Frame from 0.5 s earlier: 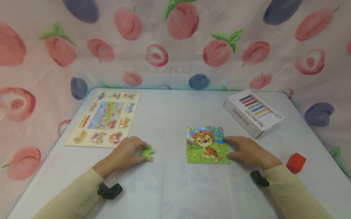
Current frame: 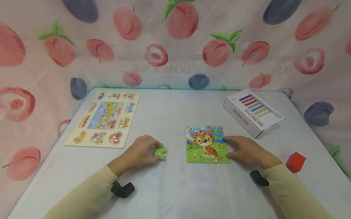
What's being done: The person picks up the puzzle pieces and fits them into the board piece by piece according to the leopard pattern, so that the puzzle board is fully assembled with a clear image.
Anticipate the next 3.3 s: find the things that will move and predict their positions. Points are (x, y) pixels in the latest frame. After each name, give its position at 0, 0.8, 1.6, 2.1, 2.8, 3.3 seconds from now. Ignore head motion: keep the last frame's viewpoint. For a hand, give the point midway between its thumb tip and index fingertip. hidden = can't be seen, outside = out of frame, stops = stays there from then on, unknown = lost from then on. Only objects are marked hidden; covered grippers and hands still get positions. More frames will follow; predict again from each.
small green jigsaw piece: (160, 151) (184, 154) (196, 153) (196, 153) (195, 152) hidden
left hand: (162, 153) (185, 153) (197, 153) stops

